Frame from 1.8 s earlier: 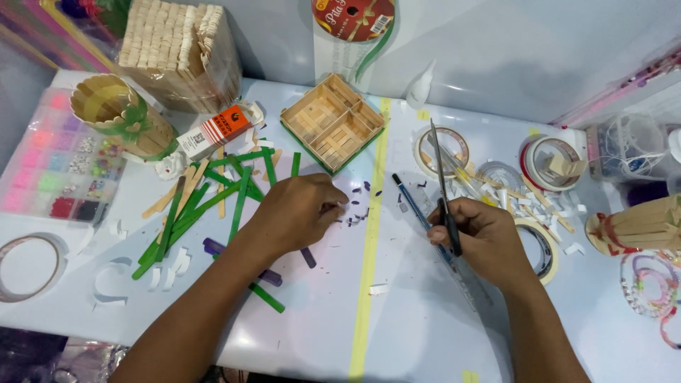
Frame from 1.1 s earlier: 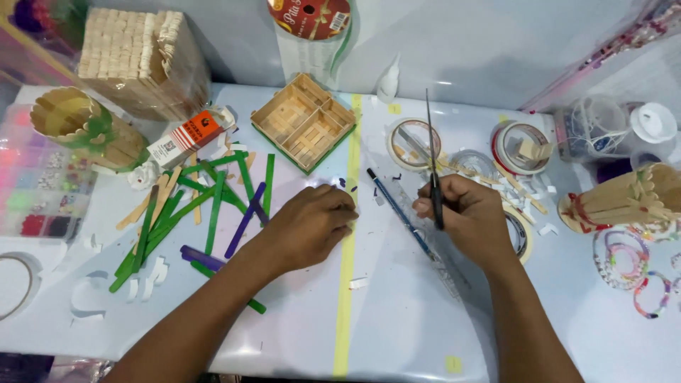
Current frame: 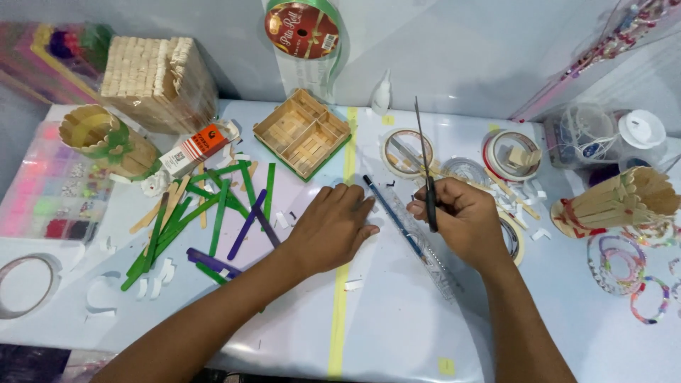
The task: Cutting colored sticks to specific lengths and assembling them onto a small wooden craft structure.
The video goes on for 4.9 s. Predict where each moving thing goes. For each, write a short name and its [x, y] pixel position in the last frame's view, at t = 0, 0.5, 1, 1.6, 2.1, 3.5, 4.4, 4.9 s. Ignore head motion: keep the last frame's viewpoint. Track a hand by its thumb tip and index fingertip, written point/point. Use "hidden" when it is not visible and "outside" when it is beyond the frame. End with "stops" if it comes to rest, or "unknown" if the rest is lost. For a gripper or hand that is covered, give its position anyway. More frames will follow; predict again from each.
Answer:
black-handled scissors: [429, 181] [422, 183] [427, 183] [401, 212] [465, 172] [445, 184] [428, 199] [412, 187]
blue pencil: [395, 218] [395, 218] [395, 218] [395, 218] [404, 207] [56, 143] [38, 122] [38, 122]
clear plastic ruler: [422, 243] [422, 243] [422, 243] [415, 203] [455, 210] [421, 215] hidden hidden
left hand: [374, 227]/[372, 203] [343, 232]/[344, 216] [366, 247]/[367, 242] [374, 242]/[375, 238] [410, 216]/[410, 219] [24, 139]/[38, 107] unknown
right hand: [410, 205]/[417, 202] [405, 209]/[411, 205] [410, 206]/[416, 202] [418, 238]/[420, 207] [446, 196]/[465, 184] [416, 205]/[429, 201] [398, 221]/[399, 233] [381, 219]/[387, 197]

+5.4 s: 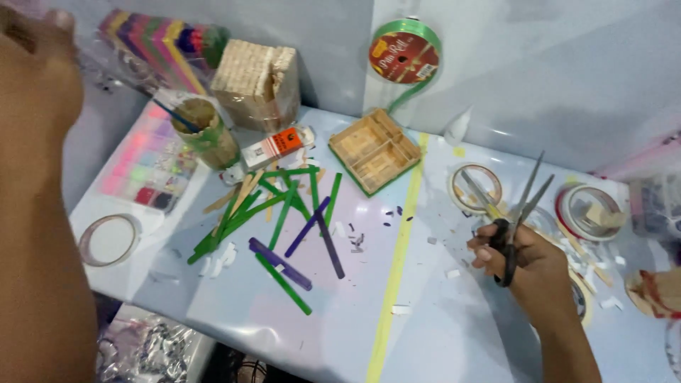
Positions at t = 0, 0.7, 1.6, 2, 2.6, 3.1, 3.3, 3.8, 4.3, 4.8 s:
black-handled scissors: [513, 227] [496, 220] [491, 219] [478, 221] [419, 235] stops
clear plastic ruler: [119, 72] [149, 62] stops
tiny purple stick piece: hidden hidden hidden [358, 158] [409, 205] stops
left hand: [60, 9]/[36, 38] [368, 179]/[378, 175] [407, 187]/[410, 186] [354, 157]/[354, 152] [403, 202]/[405, 200] [405, 204]/[407, 200] [408, 207]/[410, 203] [407, 206]/[411, 206] stops
right hand: [479, 248]/[483, 238] [466, 245]/[472, 224] [466, 243]/[479, 233] [471, 246]/[483, 232] [408, 257]/[408, 257] [398, 264]/[401, 258] stops

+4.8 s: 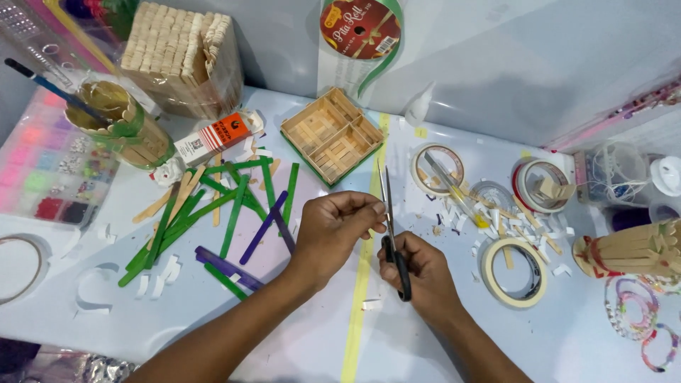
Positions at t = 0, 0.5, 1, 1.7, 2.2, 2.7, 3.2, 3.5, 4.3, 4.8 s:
left hand: [381, 207]/[385, 210] [382, 207]/[387, 213] [382, 207]/[384, 212] [377, 208]/[381, 217] [372, 215]/[381, 219] [374, 210]/[376, 219] [369, 212]/[373, 214] [381, 216]/[382, 213] [373, 224]/[378, 222] [374, 222]/[377, 223]

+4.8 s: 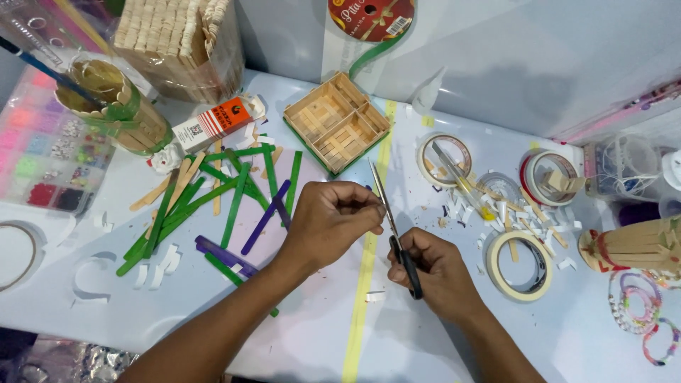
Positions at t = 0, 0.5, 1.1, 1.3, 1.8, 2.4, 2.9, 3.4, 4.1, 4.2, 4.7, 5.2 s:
black-handled scissors: [396, 235] [395, 238] [421, 222] [442, 216] [480, 244] [474, 232] [470, 227] [477, 219] [475, 221] [478, 220] [428, 231] [407, 241]
tiny purple stick piece: [384, 209] [381, 210] [390, 206] [411, 236] [426, 259] [427, 258] [428, 259] [425, 238] [428, 245] [429, 243] [406, 224] [397, 222]
left hand: [381, 214]/[384, 215] [375, 216]/[381, 216] [384, 206]/[390, 205] [404, 233]/[405, 242] [425, 263]/[430, 266] [426, 265]/[429, 267] [428, 266]/[433, 269] [416, 242]/[419, 241] [424, 252]/[427, 241] [423, 248]/[427, 240] [403, 228]/[405, 222] [396, 228]/[398, 220]
right hand: [384, 271]/[394, 262] [387, 274]/[395, 263] [394, 249]/[406, 240] [404, 248]/[419, 231] [419, 262]/[436, 237] [430, 256]/[436, 234] [426, 258]/[427, 236] [429, 241]/[446, 219] [428, 232]/[444, 223] [428, 233]/[445, 224] [414, 257]/[414, 253] [399, 275]/[402, 264]

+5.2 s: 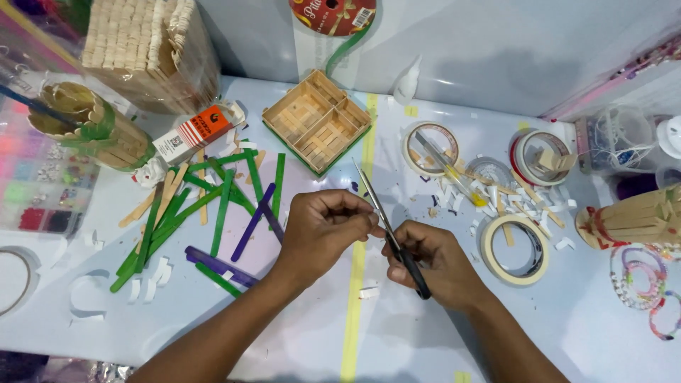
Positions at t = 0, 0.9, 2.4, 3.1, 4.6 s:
black-handled scissors: [390, 234] [389, 233] [431, 211] [454, 212] [386, 229]
tiny purple stick piece: [377, 216] [372, 216] [392, 235] [402, 231] [376, 204]
left hand: [375, 222]/[378, 214] [373, 220]/[375, 214] [381, 234]/[389, 231] [397, 237]/[400, 232] [374, 205]/[376, 205]
right hand: [383, 269]/[388, 258] [382, 270]/[391, 261] [393, 238]/[405, 221] [406, 229]/[422, 217] [376, 259]/[379, 254]

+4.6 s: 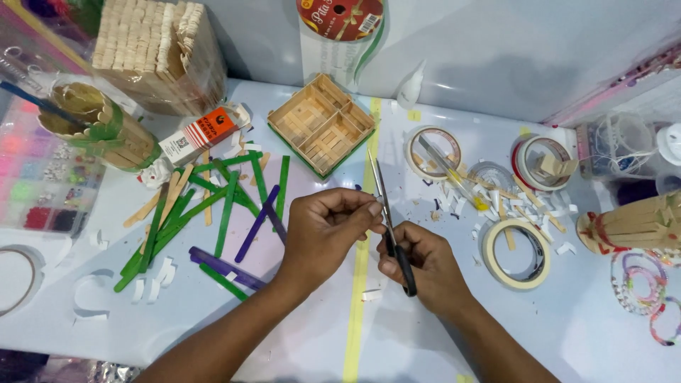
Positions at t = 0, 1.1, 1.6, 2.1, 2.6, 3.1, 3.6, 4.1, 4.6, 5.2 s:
left hand: [379, 207]/[380, 208] [376, 207]/[379, 210] [375, 207]/[381, 207] [373, 210]/[378, 206] [372, 209]/[376, 207] [372, 209]/[377, 207] [372, 210]/[376, 207] [373, 216]/[377, 214] [370, 219]/[377, 215] [376, 214]/[381, 206]

